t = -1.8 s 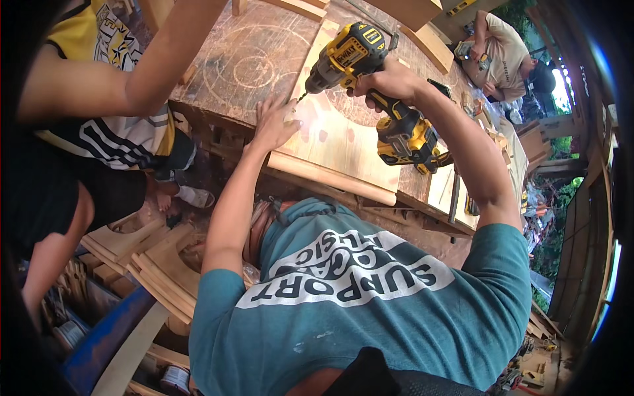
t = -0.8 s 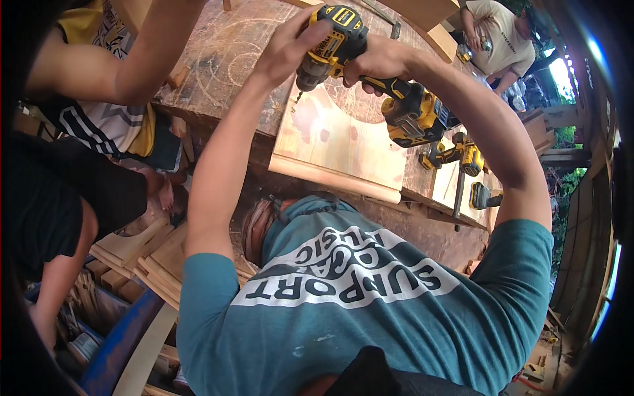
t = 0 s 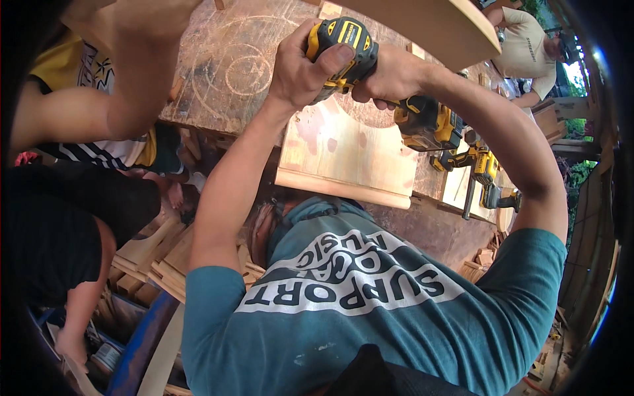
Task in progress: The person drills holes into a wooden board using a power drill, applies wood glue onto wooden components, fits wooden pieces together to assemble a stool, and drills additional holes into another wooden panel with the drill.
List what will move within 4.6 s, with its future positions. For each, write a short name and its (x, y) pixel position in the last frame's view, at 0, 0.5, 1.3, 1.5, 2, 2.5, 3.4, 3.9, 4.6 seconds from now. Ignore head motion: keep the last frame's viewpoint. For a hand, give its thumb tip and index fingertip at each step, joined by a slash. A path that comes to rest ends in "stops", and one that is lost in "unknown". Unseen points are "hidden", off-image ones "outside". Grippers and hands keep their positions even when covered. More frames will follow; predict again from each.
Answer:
yellow and black cordless drill: (369, 79) (362, 78) (372, 86) (392, 90) (477, 112) (460, 117) (444, 40) (451, 36) (455, 42)
left hand: (352, 47)/(344, 36) (350, 49)/(340, 38) (334, 51)/(326, 35) (294, 109)/(269, 88) (305, 136)/(287, 105) (294, 127)/(290, 113) (280, 129)/(271, 128) (249, 187)/(233, 179) (275, 178)/(277, 172)
right hand: (359, 93)/(362, 90) (362, 91)/(363, 82) (353, 91)/(343, 73) (366, 74)/(357, 60) (457, 99)/(450, 89) (437, 104)/(442, 97) (433, 29)/(441, 38) (436, 26)/(449, 36) (431, 85)/(439, 81)

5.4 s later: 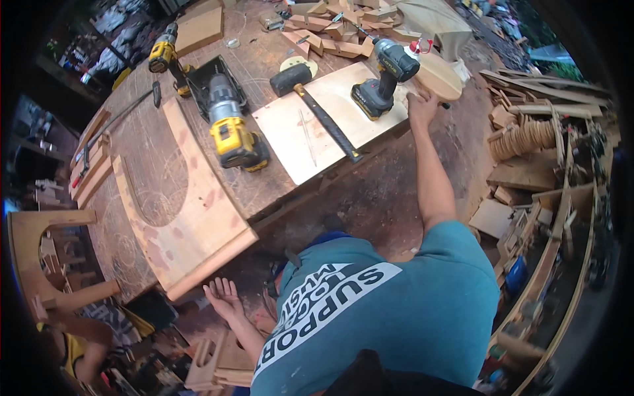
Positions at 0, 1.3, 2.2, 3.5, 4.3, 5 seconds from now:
wood glue bottle with red cap: (413, 53) (289, 213) (298, 331) (363, 354) (431, 322) (385, 343)
small pinkish-white rag: hidden hidden hidden hidden outside (388, 373)
left hand: (204, 285)/(212, 276) (298, 271)/(259, 236) (298, 342)/(293, 348) (354, 346)/(361, 357) (438, 322)/(439, 327) (404, 337)/(394, 357)
right hand: (409, 90)/(429, 87) (291, 276)/(280, 245) (265, 292)/(280, 281) (313, 363)/(308, 363) outside (379, 384)/(368, 382)

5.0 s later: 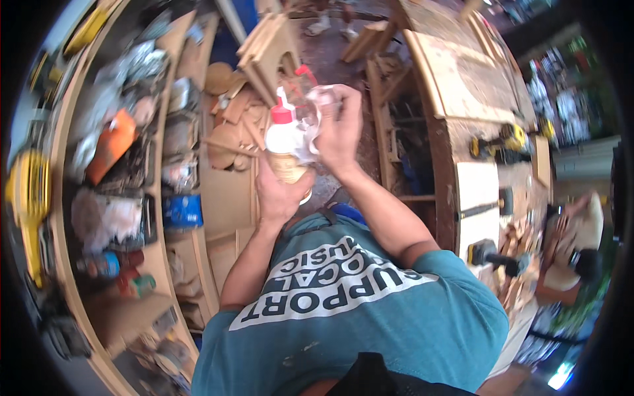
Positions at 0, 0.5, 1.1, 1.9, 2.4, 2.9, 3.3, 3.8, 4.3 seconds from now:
wood glue bottle with red cap: (287, 153) (401, 112) (445, 125) (419, 117) (430, 116) (432, 114) (421, 130) (401, 103) (416, 103)
small pinkish-white rag: (317, 114) (431, 97) (461, 98) (463, 102) (498, 115) (494, 122) (477, 132) (532, 170) (494, 120)
left hand: (311, 168)/(282, 146) (408, 133)/(396, 95) (436, 119)/(450, 137) (412, 126)/(429, 107) (416, 123)/(436, 100) (417, 119)/(443, 93) (407, 131)/(430, 126) (384, 97)/(406, 118) (400, 111)/(426, 105)
right hand: (323, 93)/(330, 87) (426, 85)/(415, 88) (479, 109)/(465, 102) (455, 102)/(463, 107) (510, 110)/(495, 118) (503, 126)/(489, 124) (472, 131)/(471, 134) (526, 166)/(528, 164) (502, 131)/(480, 117)

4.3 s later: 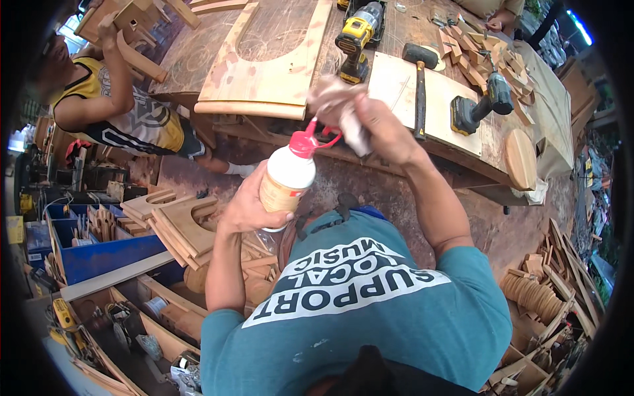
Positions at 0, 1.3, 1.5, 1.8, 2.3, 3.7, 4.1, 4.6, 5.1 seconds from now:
wood glue bottle with red cap: (286, 183) (289, 197) (306, 183) (294, 173) (293, 168) outside outside outside outside
small pinkish-white rag: (339, 109) (469, 162) (502, 179) (528, 155) (492, 141) (492, 141) (492, 141) hidden hidden
left hand: (292, 216)/(290, 162) (283, 221)/(303, 181) (298, 208)/(317, 171) (289, 195)/(306, 156) (301, 182)/(299, 147) (149, 50)/(128, 35) (144, 10)/outside (145, 5)/outside (147, 5)/outside
right hand: (357, 94)/(325, 107) (478, 156)/(478, 144) (500, 171)/(509, 171) (523, 152)/(534, 159) (481, 166)/(491, 162) outside outside unknown

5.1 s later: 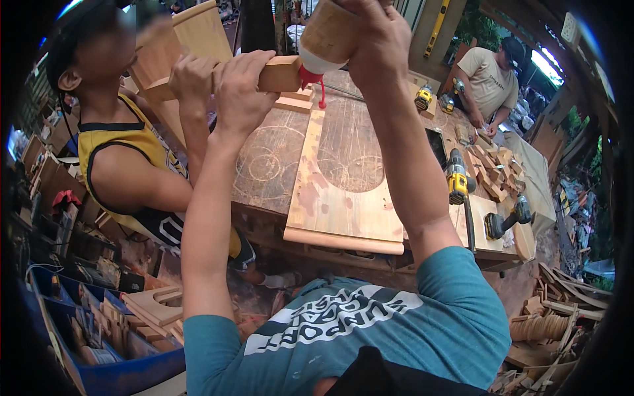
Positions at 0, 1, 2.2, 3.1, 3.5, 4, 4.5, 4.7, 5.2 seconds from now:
wood glue bottle with red cap: (335, 32) (330, 28) (336, 23) (338, 30) (332, 18) (337, 19) (331, 15) (353, 46) (363, 167)
left hand: (271, 85)/(274, 51) (269, 85)/(267, 51) (268, 89)/(269, 54) (270, 90)/(271, 56) (270, 90)/(272, 56) (270, 88)/(269, 55) (265, 86)/(263, 51) (267, 89)/(269, 54) (286, 154)/(267, 124)
right hand: outside outside outside outside outside outside outside (379, 12)/(384, 6) (381, 154)/(366, 150)

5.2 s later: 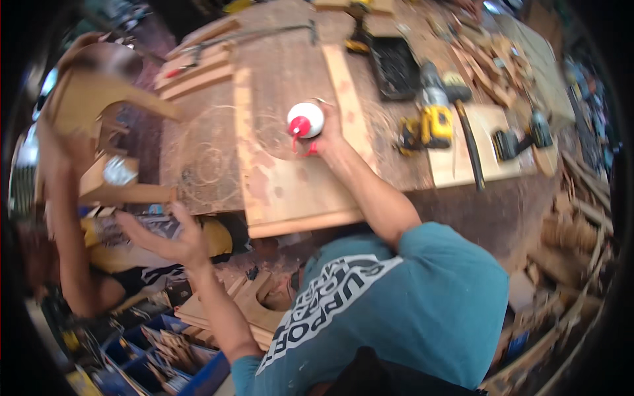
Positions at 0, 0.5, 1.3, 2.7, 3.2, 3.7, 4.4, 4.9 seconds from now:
wooden panel with U-shaped cutout: (297, 178) (300, 173) (321, 188) (357, 202) (348, 236) (291, 230) (305, 227) (313, 220)
wood glue bottle with red cap: (307, 119) (439, 213) (441, 43) (417, 38) (430, 43) stops
left hand: (182, 200)/(138, 202) (296, 223)/(298, 217) (322, 233)/(313, 228) (287, 310)/(262, 287) (344, 316)/(284, 270) (165, 320)/(162, 269) (159, 268)/(207, 241) (213, 236)/(210, 229)
right hand: (322, 96)/(301, 100) (458, 196)/(433, 188) (445, 41)/(437, 33) (419, 38)/(410, 30) (513, 140)/(502, 98) (456, 204)/(467, 172) (456, 190)/(455, 174) (443, 221)/(445, 203)

